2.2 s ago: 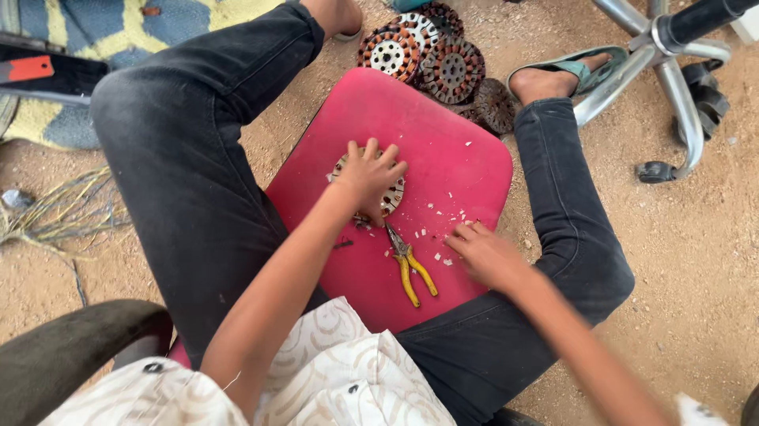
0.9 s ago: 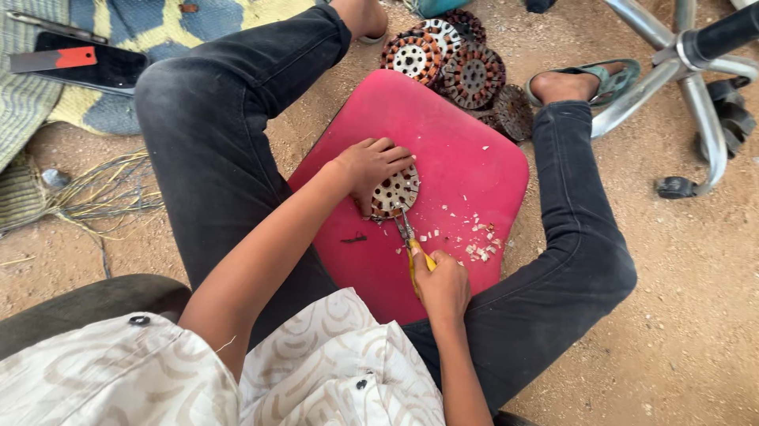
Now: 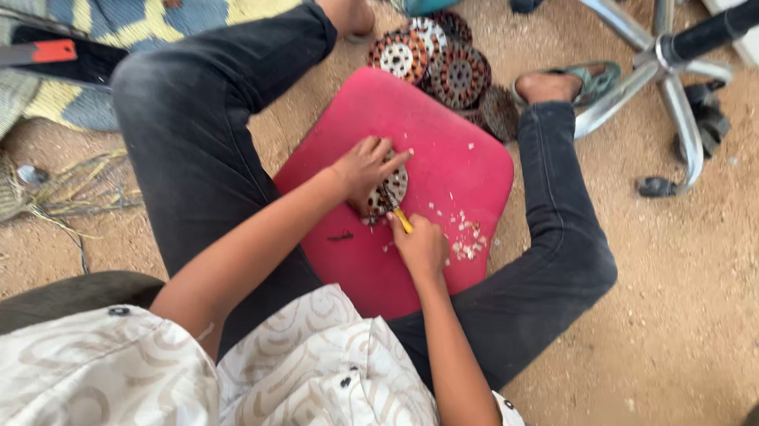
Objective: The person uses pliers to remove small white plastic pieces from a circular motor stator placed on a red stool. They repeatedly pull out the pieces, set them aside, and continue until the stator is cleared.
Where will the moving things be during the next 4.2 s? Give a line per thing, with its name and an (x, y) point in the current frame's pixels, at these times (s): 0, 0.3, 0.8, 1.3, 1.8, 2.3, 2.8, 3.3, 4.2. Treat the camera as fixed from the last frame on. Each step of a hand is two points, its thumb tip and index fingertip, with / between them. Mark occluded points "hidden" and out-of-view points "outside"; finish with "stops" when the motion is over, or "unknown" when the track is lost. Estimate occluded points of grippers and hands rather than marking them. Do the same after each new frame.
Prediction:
yellow-handled pliers: (401, 218) (400, 211) (401, 219) (377, 242) (376, 241) (376, 237) (377, 228) (404, 220) (400, 244)
round slotted metal stator: (377, 185) (375, 181) (370, 178) (372, 178) (373, 177) (372, 176) (372, 176) (369, 171) (390, 189)
left hand: (362, 217)/(410, 148) (369, 211)/(408, 142) (407, 140)/(408, 156) (376, 143)/(367, 130) (373, 147)/(352, 141) (376, 148)/(349, 153) (378, 144)/(352, 146) (431, 181)/(402, 194) (356, 176)/(354, 168)
right hand: (392, 218)/(409, 231) (394, 218)/(405, 216) (390, 227)/(392, 234) (378, 243)/(381, 236) (376, 247)/(379, 240) (375, 241)/(379, 236) (369, 234)/(383, 239) (392, 217)/(400, 233) (399, 247)/(408, 252)

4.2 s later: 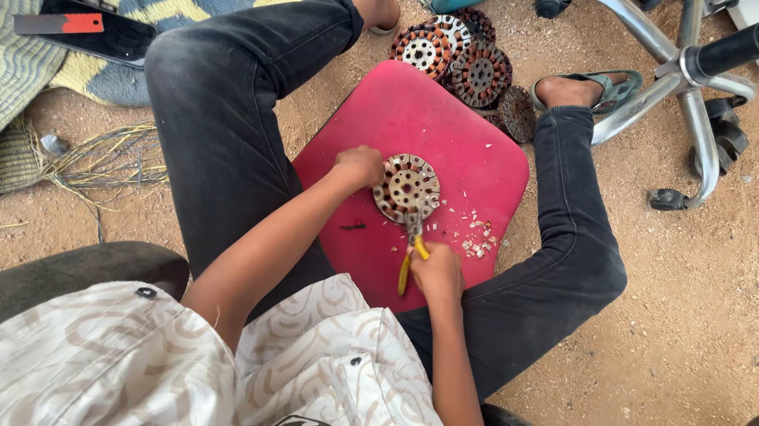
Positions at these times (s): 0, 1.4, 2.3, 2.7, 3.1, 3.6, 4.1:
yellow-handled pliers: (415, 243) (432, 229) (420, 225) (443, 223) (435, 196) (425, 236) (419, 241)
left hand: (373, 173)/(371, 165) (405, 163)/(404, 154) (414, 157)/(409, 150) (415, 157)/(409, 151) (430, 122)/(448, 157) (427, 121)/(420, 126) (417, 155)/(404, 149)
right hand: (414, 245)/(422, 251) (425, 235)/(439, 238) (416, 242)/(425, 243) (435, 220)/(433, 220) (420, 200)/(420, 202) (420, 237)/(428, 244) (420, 245)/(423, 246)

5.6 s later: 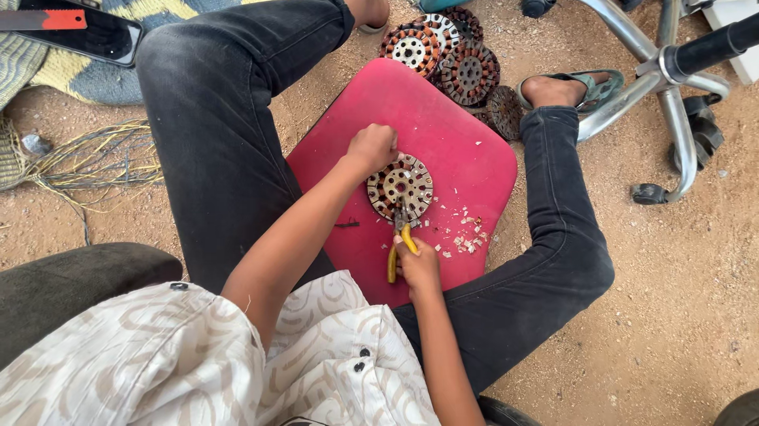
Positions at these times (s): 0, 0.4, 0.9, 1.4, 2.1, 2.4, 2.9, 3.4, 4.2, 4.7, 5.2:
yellow-handled pliers: (401, 233) (406, 233) (422, 203) (403, 233) (395, 244) (393, 237) (406, 229) (393, 225) (392, 229) (427, 216) (406, 252)
round slotted metal stator: (398, 187) (399, 187) (400, 188) (400, 188) (399, 186) (399, 185) (399, 187) (402, 188) (399, 188) (417, 201) (415, 201)
left hand: (399, 156)/(388, 150) (395, 153)/(387, 149) (431, 131)/(430, 158) (407, 128)/(394, 132) (408, 164)/(390, 149) (407, 164)/(387, 150) (408, 155)/(390, 147) (424, 132)/(407, 145) (407, 159)/(390, 153) (418, 158)/(394, 160) (424, 196)/(392, 174)
right hand: (396, 237)/(397, 249) (411, 227)/(398, 233) (419, 206)/(407, 210) (399, 239)/(405, 251) (395, 250)/(401, 254) (387, 244)/(396, 257) (397, 236)/(405, 248) (391, 227)/(394, 235) (389, 242)/(394, 243) (416, 224)/(427, 224) (404, 259)/(411, 265)

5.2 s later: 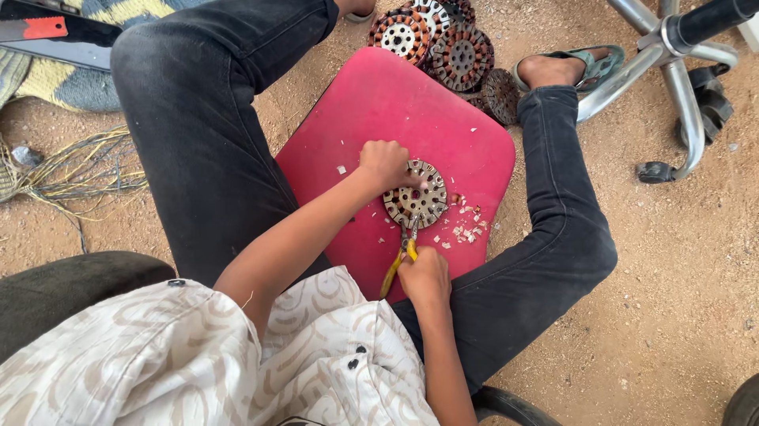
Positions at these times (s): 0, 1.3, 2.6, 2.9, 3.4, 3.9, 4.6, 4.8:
yellow-handled pliers: (407, 247) (401, 231) (400, 216) (416, 209) (411, 236) (393, 260) (393, 238) (391, 228)
round slotted metal stator: (414, 194) (397, 185) (394, 165) stops
left hand: (422, 189)/(390, 169) (399, 168)/(368, 166) (388, 149)/(357, 162) (392, 145)/(360, 152) (447, 155)/(430, 172) (447, 220)/(450, 204) (382, 117)/(365, 131) (359, 132)/(360, 115)
right hand: (405, 254)/(413, 260) (397, 242)/(407, 249) (391, 210)/(391, 219) (412, 207)/(406, 218) (409, 227)/(399, 234) (391, 248)/(401, 248) (389, 236)/(402, 240) (388, 223)/(397, 227)

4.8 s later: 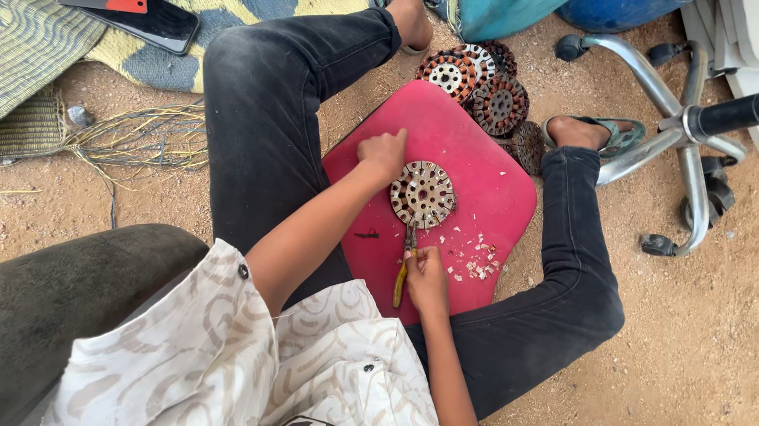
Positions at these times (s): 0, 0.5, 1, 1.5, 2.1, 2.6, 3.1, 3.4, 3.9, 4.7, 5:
yellow-handled pliers: (408, 254) (409, 248) (415, 247) (423, 251) (424, 241) (434, 247) (413, 253) (406, 251) (405, 247) (406, 236) (404, 244)
left hand: (393, 157)/(397, 141) (379, 202)/(413, 159) (392, 222)/(416, 169) (397, 230)/(452, 179) (398, 234)/(455, 176) (408, 218)/(444, 170) (438, 161)/(437, 161) (422, 178)/(423, 174) (416, 176)/(418, 165) (414, 170)/(412, 163) (418, 168)/(416, 161)
right hand: (406, 249)/(413, 255) (410, 248)/(414, 250) (414, 250)/(418, 253) (421, 256)/(424, 259) (417, 240)/(434, 243) (424, 240)/(420, 247) (410, 255)/(412, 255) (408, 255)/(410, 253) (401, 256)/(406, 254) (399, 236)/(410, 238) (394, 239)/(401, 247)

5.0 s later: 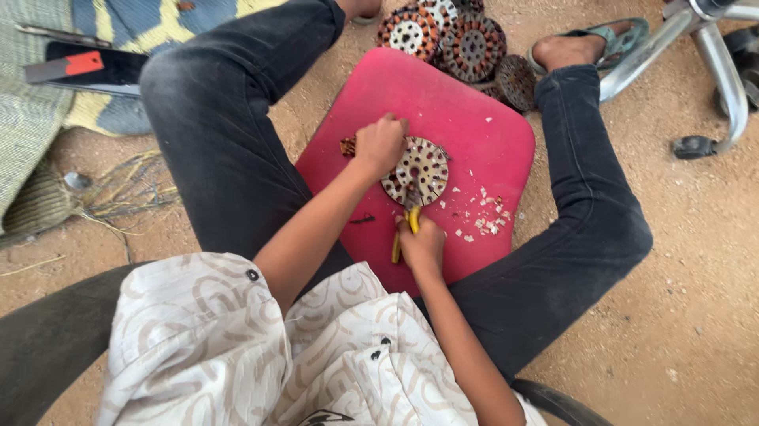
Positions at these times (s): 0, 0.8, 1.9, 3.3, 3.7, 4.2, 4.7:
left hand: (405, 137)/(401, 131) (394, 152)/(381, 142) (391, 214)/(427, 141) (398, 200)/(434, 157) (449, 159)/(437, 162) (396, 197)/(419, 148) (385, 199)/(432, 137)
right hand: (398, 214)/(408, 221) (400, 219)/(400, 238) (403, 226)/(409, 241) (406, 223)/(417, 230) (405, 216)/(405, 229) (403, 229)/(405, 232) (388, 217)/(399, 226)

